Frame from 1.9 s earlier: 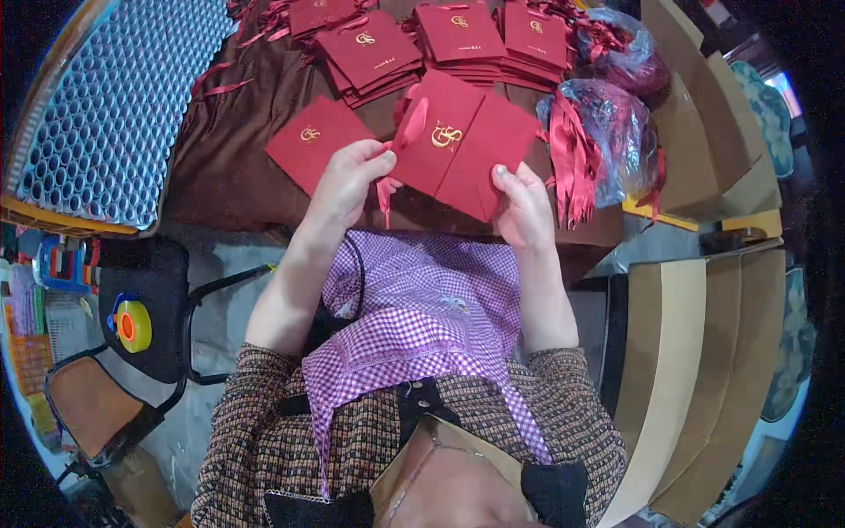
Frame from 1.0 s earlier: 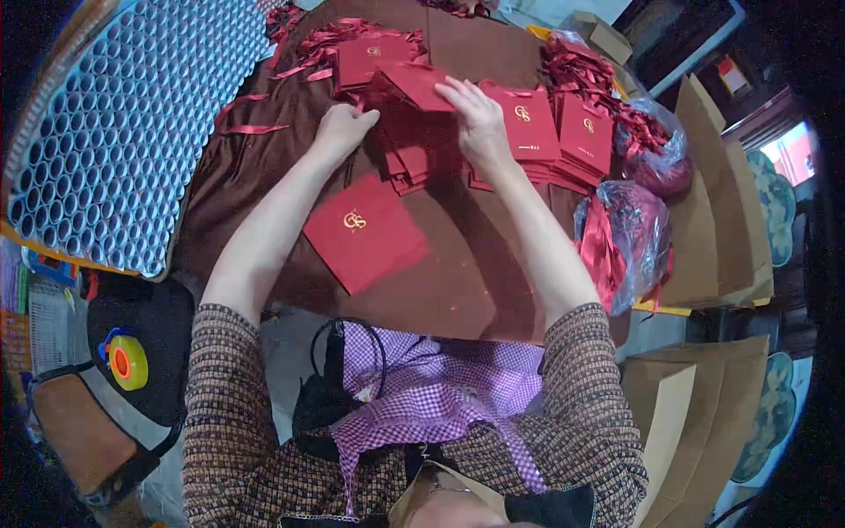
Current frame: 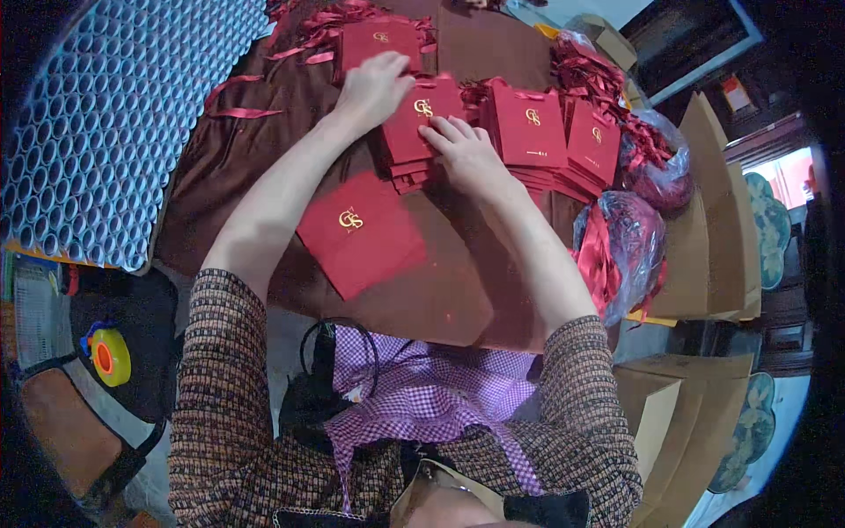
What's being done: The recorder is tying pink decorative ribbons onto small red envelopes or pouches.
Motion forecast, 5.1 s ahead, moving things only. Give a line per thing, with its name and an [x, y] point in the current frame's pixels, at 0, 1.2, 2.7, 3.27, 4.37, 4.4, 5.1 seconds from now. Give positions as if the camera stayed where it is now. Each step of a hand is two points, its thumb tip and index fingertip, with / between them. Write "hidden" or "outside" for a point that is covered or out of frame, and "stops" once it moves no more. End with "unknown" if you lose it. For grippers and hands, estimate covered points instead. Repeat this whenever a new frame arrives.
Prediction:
red paper gift bag with gold logo: [422, 119] [422, 119] [424, 133] [452, 171] stops
red paper gift bag with gold logo: [359, 232] [359, 232] [359, 232] [375, 241] [476, 325] [474, 325] [468, 335]
pink satin ribbon: hidden hidden hidden [586, 259] [567, 286] [562, 288] [547, 282]
left hand: [405, 78]/[396, 62] [380, 88]/[355, 95] [418, 109]/[411, 64] [344, 187]/[326, 174] [446, 286]/[454, 259] [446, 287]/[454, 259] [453, 292]/[457, 262]
right hand: [443, 157]/[426, 127] [436, 98]/[450, 89] [442, 106]/[440, 97] [583, 280]/[588, 269] [518, 288]/[522, 280] [511, 291]/[516, 284] [476, 286]/[483, 284]

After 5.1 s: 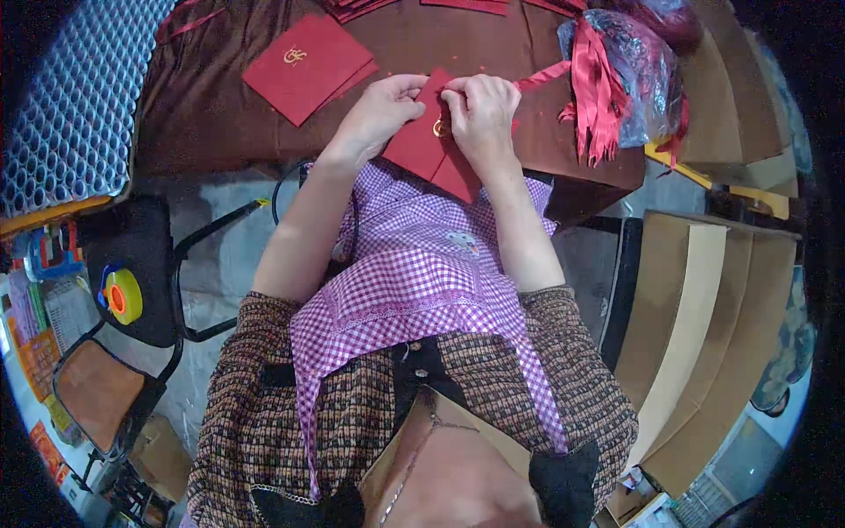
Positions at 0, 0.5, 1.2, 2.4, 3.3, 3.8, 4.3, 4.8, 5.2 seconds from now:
red paper gift bag with gold logo: [437, 137] [434, 137] [431, 138] [436, 172] [444, 167] [437, 161] [456, 112] stops
pink satin ribbon: [531, 81] [529, 82] [521, 86] [475, 134] [448, 117] [448, 105] [458, 68] stops
left hand: [423, 107]/[425, 80] [424, 106]/[426, 81] [417, 99]/[425, 86] [426, 109]/[432, 102] [388, 148]/[382, 135] [373, 140]/[381, 124] [394, 112]/[396, 100] [408, 120]/[404, 101] [407, 120]/[404, 104]
right hand: [447, 95]/[454, 91] [443, 95]/[450, 91] [436, 104]/[441, 94] [459, 109]/[457, 100] [497, 83]/[499, 76] [526, 66]/[530, 70] [453, 108]/[452, 99] [434, 115]/[439, 110] [430, 117]/[439, 114]

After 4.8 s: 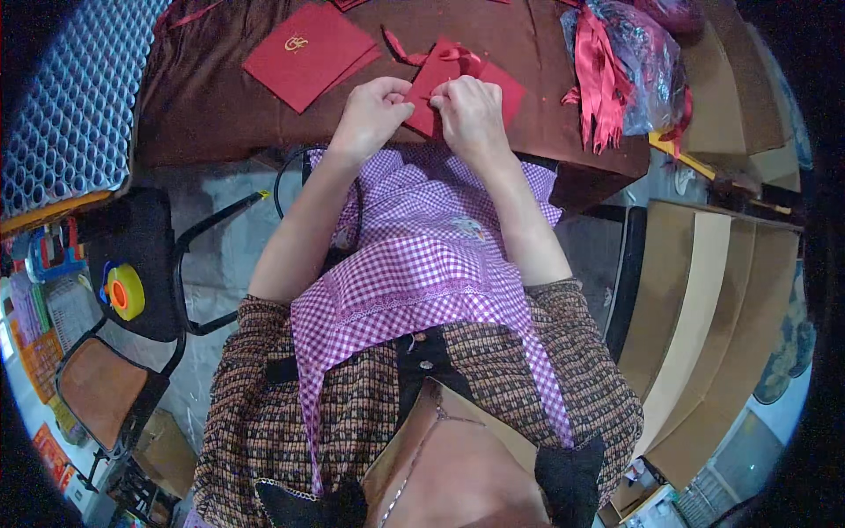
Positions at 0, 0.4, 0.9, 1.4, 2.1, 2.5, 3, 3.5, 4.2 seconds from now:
red paper gift bag with gold logo: [459, 95] [459, 91] [461, 93] [467, 85] [456, 94] [461, 134] [461, 143] [451, 164] [455, 145]
pink satin ribbon: [457, 55] [458, 56] [460, 56] [463, 58] [442, 63] [456, 123] [457, 141] [434, 138] [463, 111]
left hand: [412, 107]/[408, 87] [411, 106]/[407, 91] [416, 105]/[411, 91] [419, 105]/[417, 89] [419, 108]/[417, 96] [418, 106]/[427, 99] [429, 126]/[432, 121] [393, 93]/[402, 94] [418, 128]/[437, 118]
right hand: [438, 101]/[443, 96] [435, 103]/[443, 100] [440, 103]/[448, 101] [442, 106]/[448, 105] [454, 91]/[446, 69] [461, 97]/[456, 93] [459, 111]/[456, 106] [469, 140]/[463, 140] [499, 75]/[496, 67]

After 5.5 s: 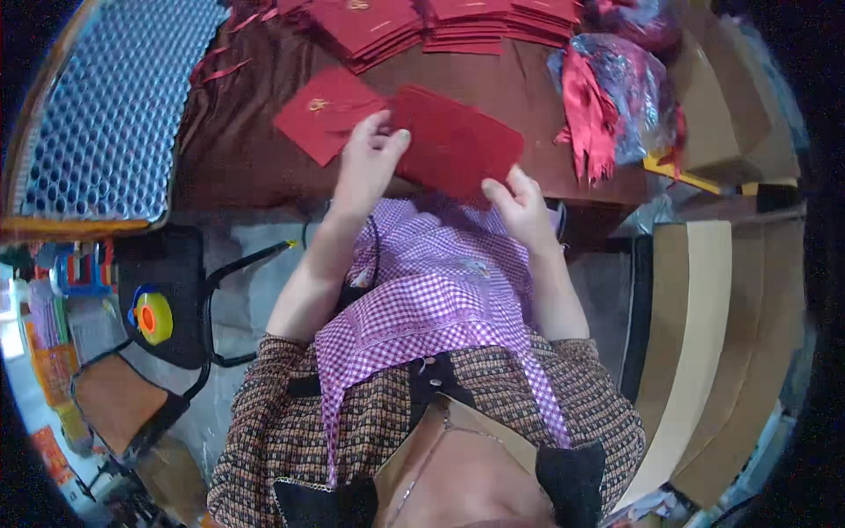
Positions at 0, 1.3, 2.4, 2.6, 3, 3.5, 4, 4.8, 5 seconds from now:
red paper gift bag with gold logo: [453, 145] [450, 157] [446, 174] [445, 173] [444, 176] [442, 179] [442, 179] [441, 186] [449, 181]
pink satin ribbon: hidden [410, 107] [422, 116] stops
pink satin ribbon: hidden [569, 132] [531, 142] [530, 143] [530, 146] [528, 147] [527, 148] [522, 152] [458, 157]
left hand: [406, 135]/[390, 119] [421, 141]/[425, 123] [426, 158]/[429, 133] [427, 160]/[432, 135] [423, 162]/[431, 134] [423, 163]/[431, 135] [423, 162]/[431, 136] [421, 156]/[429, 137] [420, 154]/[430, 140]
right hand: [484, 183]/[477, 161] [575, 143]/[575, 135] [447, 146]/[455, 142] [446, 147]/[454, 142] [452, 144]/[459, 144] [447, 146]/[454, 144] [446, 145]/[454, 146] [442, 143]/[448, 141] [460, 132]/[457, 122]

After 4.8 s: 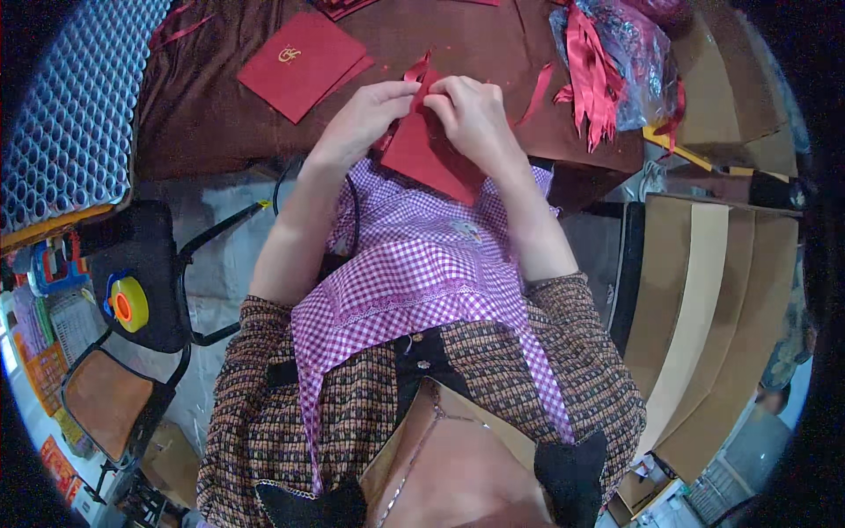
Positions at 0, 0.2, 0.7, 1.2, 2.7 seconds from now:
red paper gift bag with gold logo: [434, 141] [443, 137] [440, 153] [439, 157] [438, 111]
pink satin ribbon: [417, 70] [418, 70] [426, 82] [426, 85] [383, 56]
pink satin ribbon: [527, 111] [455, 112] [468, 139] [465, 147] [449, 111]
left hand: [413, 108]/[422, 88] [412, 106]/[423, 91] [415, 108]/[420, 101] [423, 115]/[425, 109] [391, 100]/[377, 93]
right hand: [438, 95]/[445, 93] [459, 85]/[456, 73] [459, 100]/[455, 95] [458, 108]/[452, 87] [477, 164]/[485, 154]

